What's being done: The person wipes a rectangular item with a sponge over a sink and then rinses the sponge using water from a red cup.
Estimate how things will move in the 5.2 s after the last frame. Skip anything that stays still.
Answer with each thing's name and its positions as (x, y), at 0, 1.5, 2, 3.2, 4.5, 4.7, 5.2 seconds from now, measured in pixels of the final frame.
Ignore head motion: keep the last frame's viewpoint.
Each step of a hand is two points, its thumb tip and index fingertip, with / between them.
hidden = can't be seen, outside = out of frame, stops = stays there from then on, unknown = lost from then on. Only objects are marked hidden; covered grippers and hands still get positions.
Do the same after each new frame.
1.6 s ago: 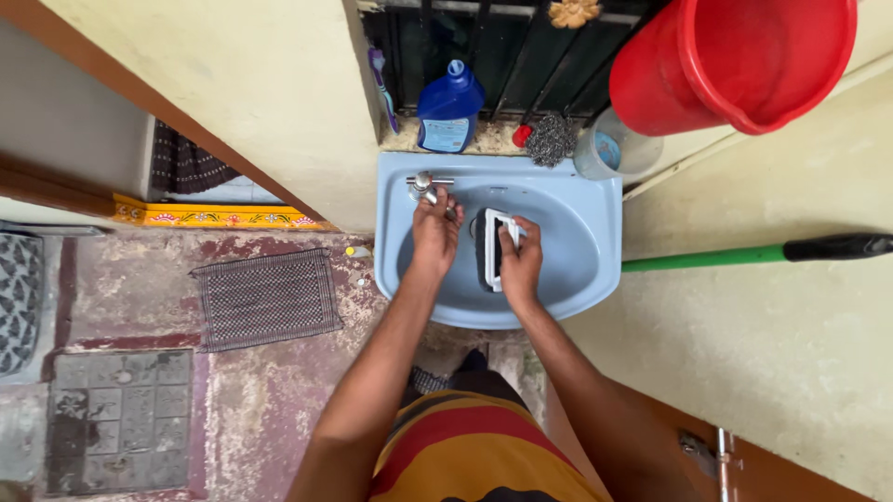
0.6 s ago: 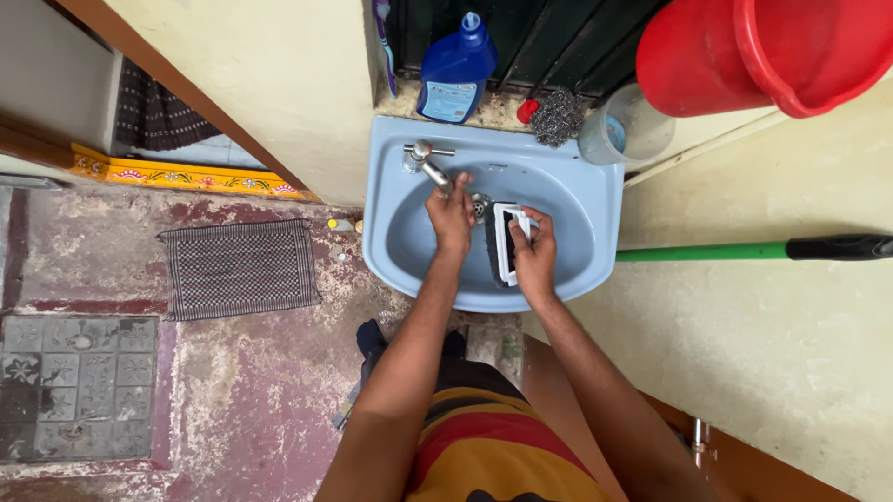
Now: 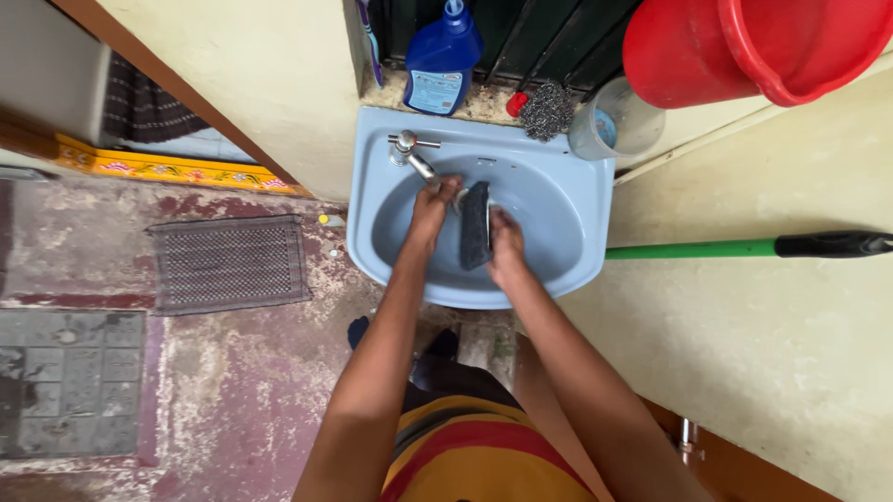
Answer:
white scrub brush with dark pad: (477, 226) (482, 222) (506, 193) (512, 171) (564, 178) (571, 172) (571, 172)
left hand: (452, 180)/(458, 179) (430, 212)/(429, 205) (452, 159)/(439, 164) (441, 193)/(450, 180) (494, 215)/(498, 194) (495, 213)/(500, 190) (464, 157)/(469, 137)
right hand: (493, 210)/(485, 209) (486, 229)/(496, 213) (506, 222)/(511, 199) (513, 201)/(514, 183) (536, 205)/(550, 186) (517, 166)/(527, 141) (510, 116)/(507, 102)

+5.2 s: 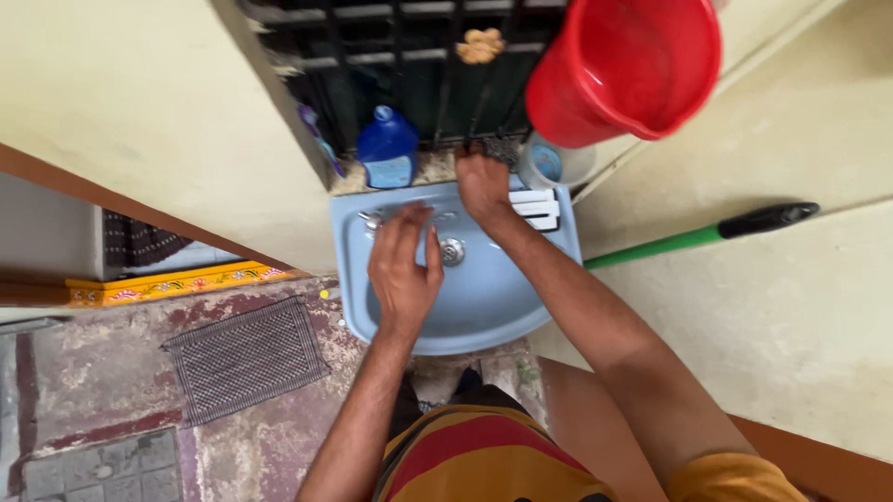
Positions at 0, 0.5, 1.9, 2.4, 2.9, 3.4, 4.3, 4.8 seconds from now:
blue cleaner bottle: (388, 149) (391, 148) (401, 156) (441, 178) (520, 270) (508, 289) (502, 292) (496, 287)
red bottle cap: (459, 163) (449, 162) (473, 174) (506, 183) (605, 273) (563, 295) (548, 298) (539, 295)
left hand: (428, 229)/(427, 212) (382, 172)/(355, 136) (416, 177)/(372, 139) (450, 192)/(428, 160) (516, 299)/(511, 248) (499, 313)/(501, 271) (493, 316)/(494, 278) (487, 313)/(487, 274)
right hand: (469, 166)/(464, 154) (462, 171)/(451, 155) (473, 187)/(478, 162) (503, 197)/(512, 169) (606, 288)/(607, 254) (569, 311)/(553, 280) (561, 307)/(544, 289) (557, 302)/(531, 285)

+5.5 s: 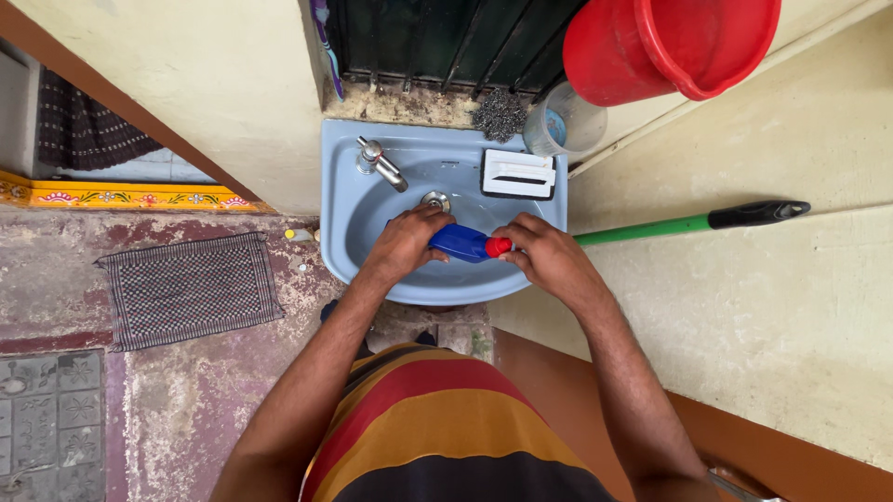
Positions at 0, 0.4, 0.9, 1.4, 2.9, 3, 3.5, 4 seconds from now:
blue cleaner bottle: (456, 243) (453, 245) (453, 245) (450, 248) (446, 243) (446, 241) (429, 235) (434, 239)
right hand: (502, 260)/(495, 237) (497, 264)/(497, 241) (487, 267)/(500, 225) (490, 266)/(487, 243) (477, 253)/(491, 231) stops

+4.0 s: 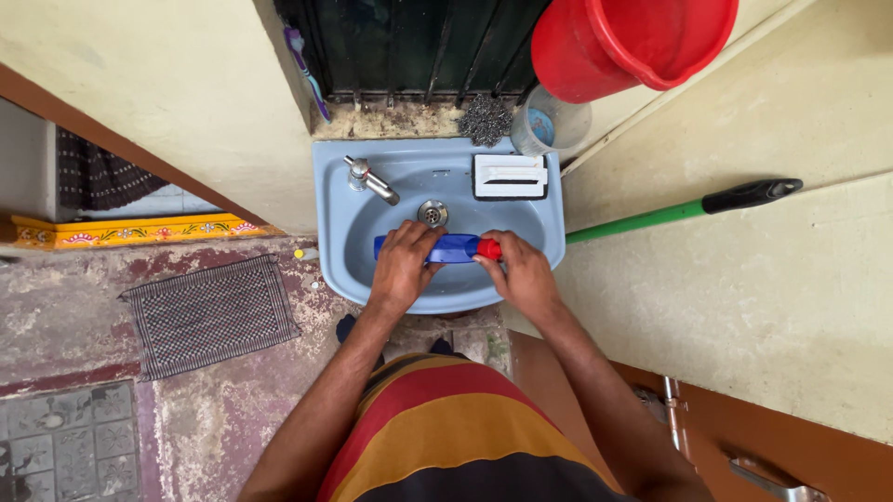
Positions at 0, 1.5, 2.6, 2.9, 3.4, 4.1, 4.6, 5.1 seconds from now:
white scrub brush with dark pad: (509, 177) (502, 194) (511, 182) (514, 180) (510, 174) (525, 173) stops
red bottle cap: (488, 250) (432, 225) (429, 229) (427, 229) (430, 232) (429, 236) (427, 230) (435, 231)
steel wool scrubber: (484, 120) (484, 120) (484, 120) (484, 120) (484, 120) (484, 120) (476, 119) (550, 129)
left hand: (441, 265)/(444, 231) (435, 259)/(414, 222) (432, 263)/(413, 226) (430, 263)/(411, 227) (431, 264)/(412, 229) (429, 265)/(410, 230) (427, 261)/(408, 226) (434, 260)/(418, 225)
right hand: (476, 257)/(490, 238) (508, 202)/(513, 187) (513, 186)/(526, 173) (514, 189)/(532, 185) (511, 189)/(523, 191) (477, 151)/(494, 118) (480, 128)/(482, 121) (563, 153)/(570, 142)

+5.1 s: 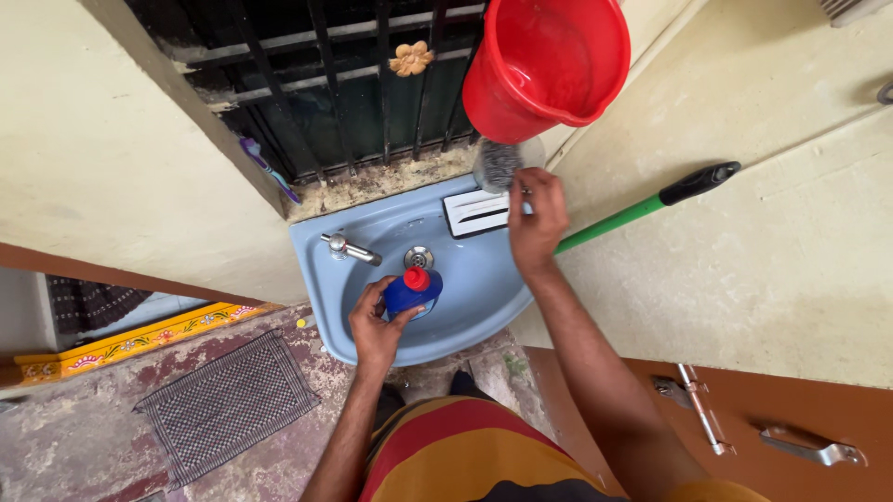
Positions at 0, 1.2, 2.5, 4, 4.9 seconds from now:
blue cleaner bottle: (412, 293) (410, 287) (420, 245) (416, 262) (323, 179)
red bottle cap: (416, 279) (421, 273) (431, 230) (434, 247) (326, 148)
left hand: (422, 307)/(399, 277) (418, 302)/(400, 273) (437, 264)/(409, 232) (380, 331)/(374, 319) (357, 323)/(355, 311)
right hand: (515, 183)/(518, 172) (476, 234)/(486, 216) (507, 255)/(513, 238) (422, 257)/(429, 237) (316, 167)/(318, 132)

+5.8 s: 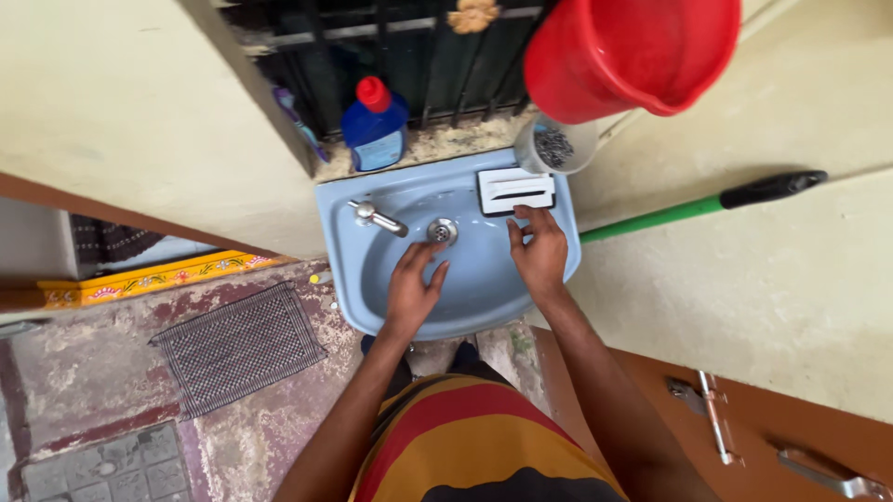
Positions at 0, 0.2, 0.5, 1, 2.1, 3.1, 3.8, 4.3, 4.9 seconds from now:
white scrub brush with dark pad: (516, 191) (516, 191) (516, 189) (485, 216) (458, 280) (408, 282) (417, 257) (444, 238) (449, 248)
left hand: (446, 264)/(442, 243) (487, 225)/(478, 199) (505, 199)/(493, 173) (468, 231)/(459, 216) (451, 282)/(443, 274) (335, 288)/(319, 274) (328, 291)/(318, 272) (324, 290)/(318, 261) (350, 298)/(345, 261)
right hand: (512, 224)/(518, 212) (540, 205)/(562, 186) (546, 176)/(568, 154) (541, 162)/(556, 149) (467, 285)/(460, 259) (398, 296)/(402, 261) (411, 273)/(420, 241) (422, 248)/(436, 222) (439, 269)/(449, 237)

